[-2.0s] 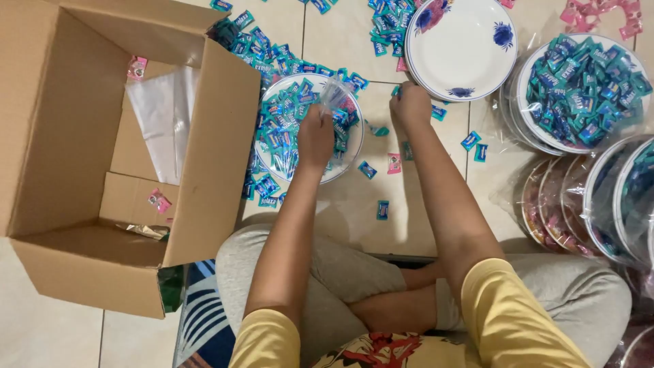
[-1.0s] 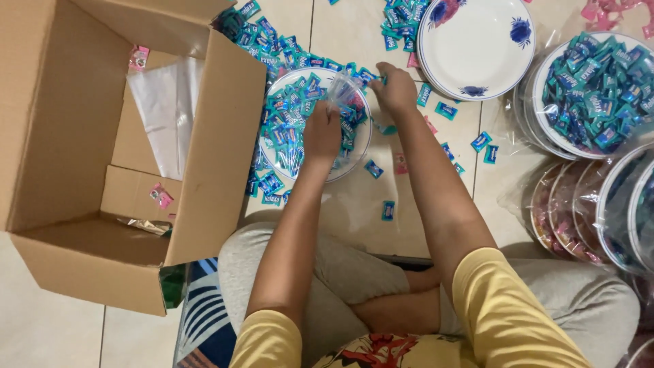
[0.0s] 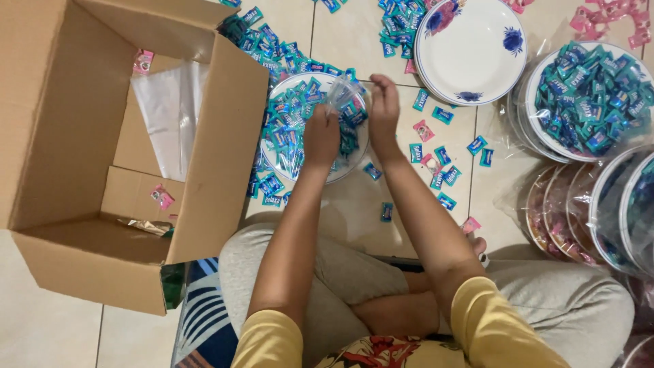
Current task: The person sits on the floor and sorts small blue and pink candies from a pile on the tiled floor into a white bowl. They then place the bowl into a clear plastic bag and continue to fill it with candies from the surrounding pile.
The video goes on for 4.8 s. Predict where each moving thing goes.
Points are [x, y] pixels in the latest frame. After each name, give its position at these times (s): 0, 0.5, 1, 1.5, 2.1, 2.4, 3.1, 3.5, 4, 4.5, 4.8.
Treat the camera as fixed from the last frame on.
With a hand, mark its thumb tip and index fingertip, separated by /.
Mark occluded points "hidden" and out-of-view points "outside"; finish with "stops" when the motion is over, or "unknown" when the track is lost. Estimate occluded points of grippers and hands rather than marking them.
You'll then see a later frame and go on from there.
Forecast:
white bowl of blue candies: [314, 128] [314, 128] [314, 128] [314, 128] [314, 128] [314, 128] [314, 128] [321, 121] [392, 106] [368, 90] [371, 94]
clear plastic bag: [324, 118] [325, 117] [325, 119] [326, 119] [325, 119] [324, 119] [327, 119] [333, 121] [401, 108] [395, 90] [397, 98]
small bunch of blue candies: hidden [350, 75] [409, 123] [408, 117] [386, 112] [405, 117] hidden hidden hidden hidden hidden
left hand: [331, 112]/[335, 113] [328, 114]/[333, 116] [327, 113]/[333, 115] [328, 114]/[335, 114] [328, 115]/[333, 115] [329, 117]/[334, 116] [333, 113]/[337, 111] [411, 146]/[403, 131] [337, 90]/[335, 93] [299, 91]/[315, 84] [305, 93]/[321, 80]
right hand: [377, 88]/[373, 78] [353, 93]/[347, 86] [405, 119]/[409, 103] [416, 98]/[414, 98] [387, 116]/[393, 103] [407, 123]/[408, 109] [377, 125]/[375, 116] [380, 130]/[377, 118] [439, 122]/[455, 103] [517, 105]/[529, 99] [444, 93]/[472, 19]

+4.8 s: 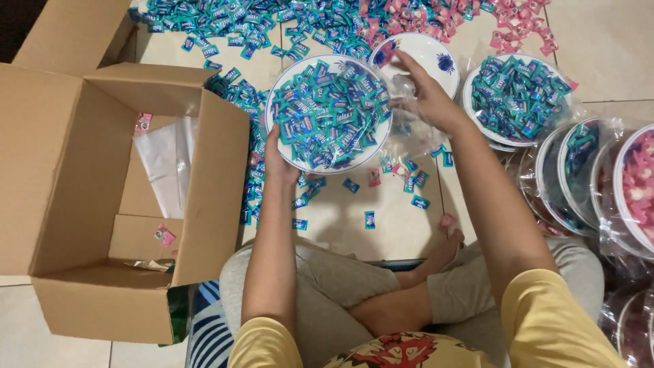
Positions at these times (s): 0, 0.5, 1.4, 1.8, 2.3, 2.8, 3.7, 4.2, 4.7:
white bowl of blue candies: [329, 114] [321, 118] [315, 108] [341, 112] [332, 113] [396, 101] [539, 79] [526, 87] [526, 87]
clear plastic bag: [353, 117] [355, 120] [342, 103] [342, 114] [332, 115] [395, 101] [536, 81] [526, 88] [526, 88]
pile of mostly blue candies: [255, 128] [255, 128] [255, 128] [255, 128] [255, 128] [255, 128] [255, 128] [255, 128] [263, 141]
left hand: [277, 123]/[291, 113] [265, 126]/[281, 120] [265, 134]/[280, 119] [290, 140]/[313, 129] [280, 137]/[308, 127] [334, 117]/[357, 116] [484, 74]/[459, 78] [403, 97]/[399, 92] [294, 151]/[291, 142]
right hand: [388, 106]/[394, 49] [474, 87]/[483, 84] [385, 97]/[385, 60] [403, 97]/[376, 79] [411, 100]/[384, 99] [424, 125]/[408, 121] [468, 135]/[477, 135] [391, 154]/[421, 133] [345, 159]/[358, 138]

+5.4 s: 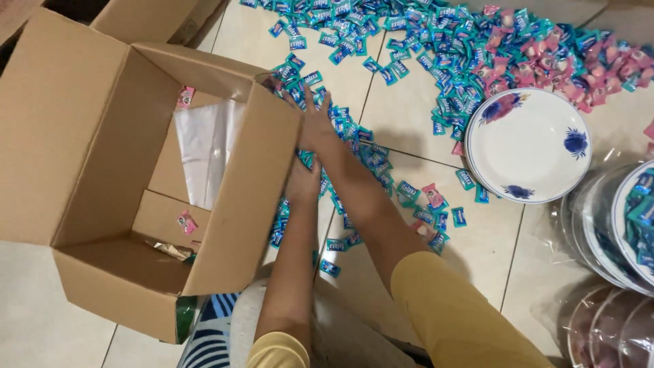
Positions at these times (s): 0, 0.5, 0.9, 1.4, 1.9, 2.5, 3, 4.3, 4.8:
white bowl with flower pattern: [529, 144] [529, 144] [529, 144] [529, 144] [529, 144] [529, 144] [524, 146] [461, 235] [439, 230]
pile of mostly blue candies: [337, 148] [396, 187] [389, 217] [395, 188] [388, 183] [387, 150] [386, 151] [376, 154] [377, 149]
left hand: [315, 151]/[299, 151] [388, 186]/[366, 152] [392, 108]/[383, 80] [399, 60]/[394, 40] [371, 147]/[365, 145] [382, 230]/[366, 188] [389, 227]/[372, 172] [400, 261]/[406, 230] [372, 214]/[381, 197]
right hand: [286, 136]/[278, 109] [368, 150]/[369, 125] [415, 75]/[443, 49] [399, 59]/[424, 31] [376, 163]/[384, 126] [390, 221]/[417, 181] [521, 178]/[522, 186] [496, 256]/[506, 238] [473, 250]/[481, 230]

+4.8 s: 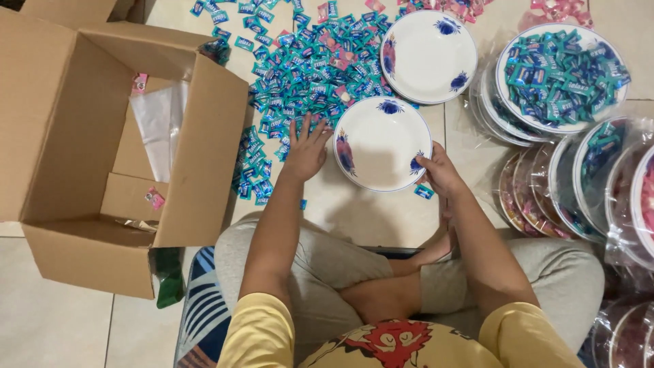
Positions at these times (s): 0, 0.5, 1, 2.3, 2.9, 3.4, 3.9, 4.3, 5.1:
clear plastic bag: [158, 125] [165, 116] [170, 119] [337, 94] [399, 103] [392, 108] [393, 102] [390, 101] [328, 62]
left hand: [327, 148]/[331, 131] [177, 121]/[158, 117] [148, 127]/[148, 128] [267, 114]/[283, 125] [364, 174]/[370, 167] [374, 166]/[371, 165] [363, 150]/[359, 148] [337, 129]/[330, 127] [309, 118]/[301, 107]
right hand: [416, 156]/[420, 141] [413, 153]/[414, 147] [413, 152]/[414, 150] [402, 131]/[400, 135] [424, 138]/[426, 130] [388, 168]/[399, 164] [400, 155]/[397, 154] [429, 156]/[430, 157] [380, 83]/[382, 90]

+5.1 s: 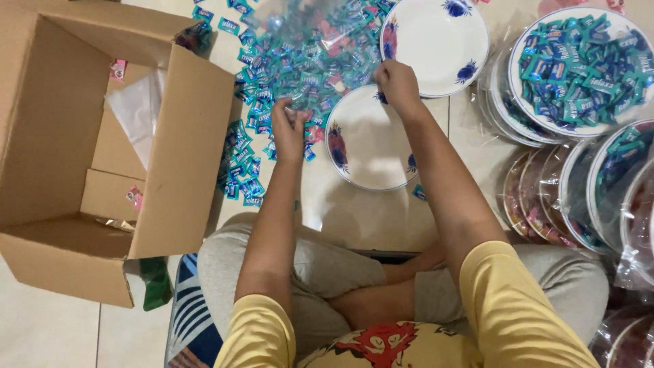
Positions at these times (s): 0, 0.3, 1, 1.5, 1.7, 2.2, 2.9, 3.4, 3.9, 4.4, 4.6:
white bowl with flower pattern: [376, 137] [376, 137] [376, 137] [376, 137] [382, 190] [384, 189] [365, 139] [353, 141] [361, 143] [362, 140] [361, 129]
clear plastic bag: [322, 51] [327, 66] [344, 73] [348, 78] [346, 80] [333, 82] [338, 66] [333, 62] [339, 64] [329, 64] [326, 73]
left hand: [301, 114]/[292, 101] [304, 115]/[294, 105] [328, 130]/[332, 124] [336, 138]/[338, 128] [336, 142]/[338, 133] [321, 142]/[327, 137] [300, 116]/[314, 115] [312, 111]/[313, 107] [324, 118]/[332, 120] [344, 132]/[336, 134] [343, 139]/[333, 136]
right hand: [380, 75]/[382, 82] [382, 85]/[388, 88] [412, 111]/[411, 120] [414, 122]/[411, 122] [409, 144]/[412, 127] [414, 131]/[415, 108] [420, 114]/[419, 105] [408, 123]/[414, 109] [424, 121]/[433, 106] stops

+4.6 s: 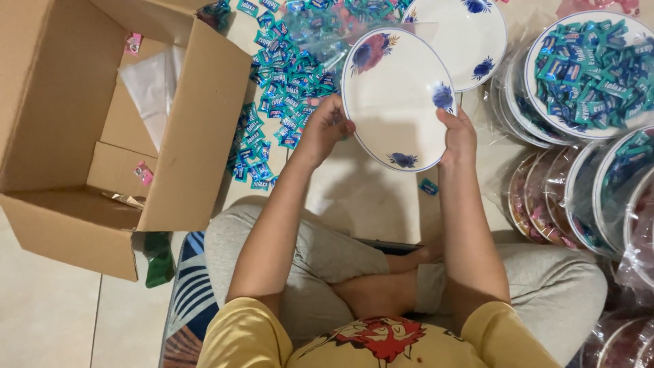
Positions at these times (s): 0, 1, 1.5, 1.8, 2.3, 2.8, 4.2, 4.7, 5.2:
white bowl with flower pattern: [399, 98] [344, 86] [360, 79] [360, 72] [315, 102] [302, 122] [291, 133] stops
clear plastic bag: [347, 53] [339, 76] [357, 78] [366, 78] [325, 103] [313, 112] [303, 119] stops
handful of blue candies: hidden hidden hidden hidden hidden hidden hidden [388, 93] [407, 106]
left hand: [359, 122]/[349, 118] [402, 59]/[407, 36] [442, 132]/[438, 105] [394, 130]/[394, 126] [325, 119]/[334, 111] [337, 101]/[321, 81] [313, 97]/[298, 100] [332, 113]/[305, 105] [322, 118]/[317, 110]
right hand: [435, 109]/[446, 98] [395, 93]/[418, 74] [423, 90]/[431, 85] [405, 86]/[421, 81] [349, 92]/[359, 80] [331, 99]/[343, 81] [342, 159]/[339, 149] [385, 103]/[380, 86] [414, 91]/[411, 83]

